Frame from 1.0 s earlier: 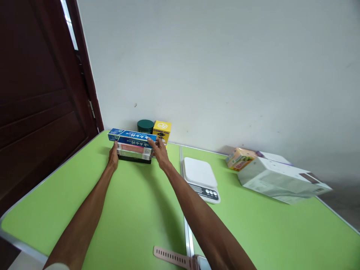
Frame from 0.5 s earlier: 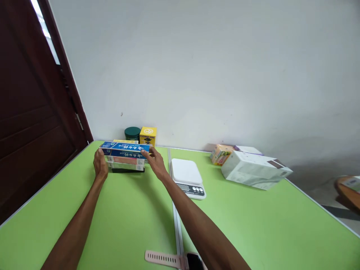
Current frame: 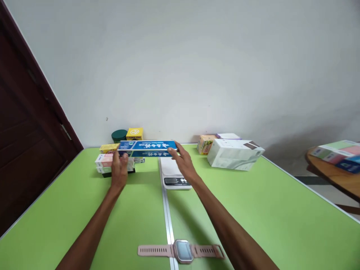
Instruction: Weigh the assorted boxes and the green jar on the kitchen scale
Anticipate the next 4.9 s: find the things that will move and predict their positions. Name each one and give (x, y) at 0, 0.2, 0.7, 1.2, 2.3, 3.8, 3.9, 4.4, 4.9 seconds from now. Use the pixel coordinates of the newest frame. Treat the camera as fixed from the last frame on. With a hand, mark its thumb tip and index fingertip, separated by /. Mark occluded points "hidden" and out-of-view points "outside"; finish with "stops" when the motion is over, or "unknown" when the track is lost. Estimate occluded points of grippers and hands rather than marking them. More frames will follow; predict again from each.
blue toothpaste box: (148, 149) (172, 159) (174, 163) (221, 166) (241, 170) stops
pink toothpaste box: (110, 160) (110, 160) (110, 160) (110, 160) (110, 160) (110, 160) (110, 160) (110, 160) (122, 154)
left hand: (125, 154)/(127, 149) (153, 162)/(149, 154) (156, 167)/(149, 157) (211, 180)/(193, 158) (218, 194)/(207, 180) (173, 188)/(163, 173) (174, 191)/(164, 174) (99, 159)/(85, 159) (108, 158)/(104, 153)
right hand: (170, 147)/(168, 141) (194, 156)/(191, 150) (202, 164)/(199, 157) (261, 169)/(255, 162) (266, 181)/(269, 181) (193, 173)/(193, 167) (193, 175)/(194, 169) (144, 165)/(146, 155) (133, 157)/(139, 146)

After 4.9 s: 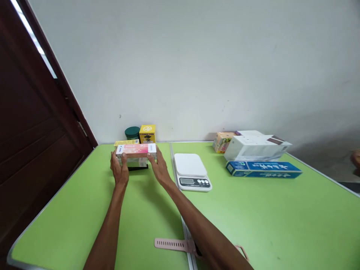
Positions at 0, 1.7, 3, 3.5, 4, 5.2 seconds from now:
pink toothpaste box: (136, 150) (230, 160) (278, 164) (271, 166) stops
light green toothpaste box: (135, 162) (135, 162) (135, 162) (132, 162) (130, 161) (190, 163)
left hand: (123, 153)/(119, 149) (218, 178)/(200, 158) (257, 174)/(233, 157) (131, 164)/(116, 160) (121, 162)/(112, 161) (166, 169)/(156, 162)
right hand: (149, 153)/(153, 142) (270, 166)/(261, 156) unknown

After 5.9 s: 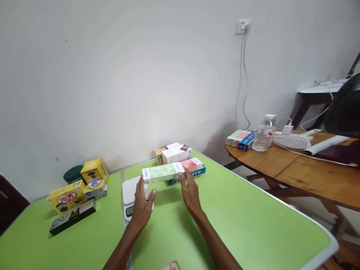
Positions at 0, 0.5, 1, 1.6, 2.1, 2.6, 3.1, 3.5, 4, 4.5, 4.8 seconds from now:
light green toothpaste box: (163, 173) (184, 163) stops
black and white R&O box: (73, 217) (73, 217) (73, 217) (76, 217) (87, 201) (133, 191) (133, 191) (132, 190) (179, 156) (181, 158) (181, 158)
right hand: (180, 173)/(181, 165) (198, 160)/(199, 155) (202, 166)/(208, 157) (86, 211)/(98, 200) (95, 200)/(107, 185) (150, 187)/(152, 181) (156, 189)/(156, 185) (143, 189)/(146, 181) (193, 152)/(193, 148) (193, 162)/(203, 154) (136, 199)/(136, 184)

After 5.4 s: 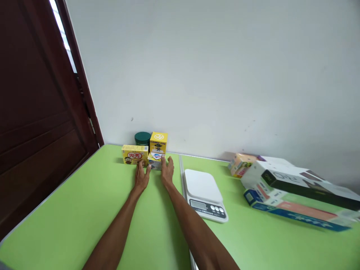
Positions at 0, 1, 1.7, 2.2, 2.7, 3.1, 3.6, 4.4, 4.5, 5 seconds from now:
white and yellow soap box: (156, 160) (156, 198) (162, 202) (206, 181) (206, 184) (206, 184) (204, 180) (345, 252) (345, 249) (350, 245)
left hand: (149, 165)/(145, 160) (152, 209)/(145, 196) (160, 215)/(158, 194) (205, 193)/(196, 178) (180, 182)/(169, 171) (177, 186)/(169, 174) (201, 189)/(195, 174) (325, 259)/(311, 231) (331, 256)/(315, 229) outside/(317, 226)
right hand: (162, 157)/(165, 155) (163, 193)/(162, 193) (170, 216)/(170, 196) (214, 193)/(211, 179) (238, 197)/(231, 189) (235, 200)/(227, 190) (210, 193)/(208, 175) outside/(359, 249) outside/(359, 246) outside

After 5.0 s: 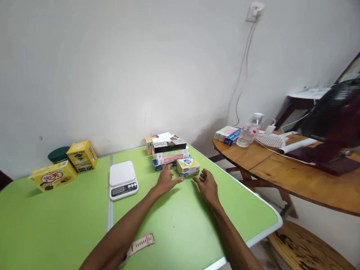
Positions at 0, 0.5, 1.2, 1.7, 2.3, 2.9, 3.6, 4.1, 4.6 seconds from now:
yellow snack box: (53, 177) (53, 177) (55, 178) (92, 167) (117, 168) (116, 168) (158, 173) (166, 171) (169, 171)
left hand: (182, 180)/(174, 165) (68, 193)/(41, 191) (53, 187)/(48, 186) (89, 179)/(86, 172) (111, 180)/(105, 170) (103, 182)/(94, 173) (155, 193)/(142, 174) (161, 193)/(150, 170) (104, 182)/(101, 174)
right hand: (191, 174)/(198, 167) (171, 175)/(175, 169) (83, 214)/(81, 210) (106, 181)/(113, 165) (132, 176)/(139, 166) (134, 177)/(139, 166) (164, 178)/(172, 168) (169, 182)/(176, 172) (132, 191)/(134, 181)

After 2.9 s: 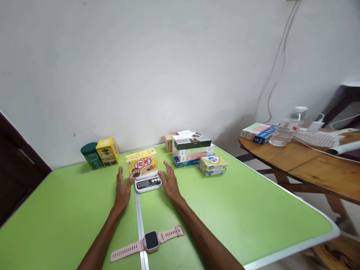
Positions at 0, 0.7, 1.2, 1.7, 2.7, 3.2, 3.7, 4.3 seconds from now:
yellow snack box: (142, 163) (184, 170) (192, 169) stops
yellow cube box: (107, 151) (107, 151) (107, 151) (107, 151) (106, 156) (106, 158) (121, 158) (143, 161)
left hand: (131, 175)/(122, 167) (184, 189)/(168, 170) (190, 189)/(175, 167) (133, 175)/(129, 168) (100, 164)/(93, 160) (105, 166)/(101, 163) (121, 171)/(114, 170) (125, 170)/(124, 167)
right hand: (160, 172)/(163, 162) (192, 176)/(198, 166) (196, 180)/(202, 170) (161, 185)/(162, 175) unknown

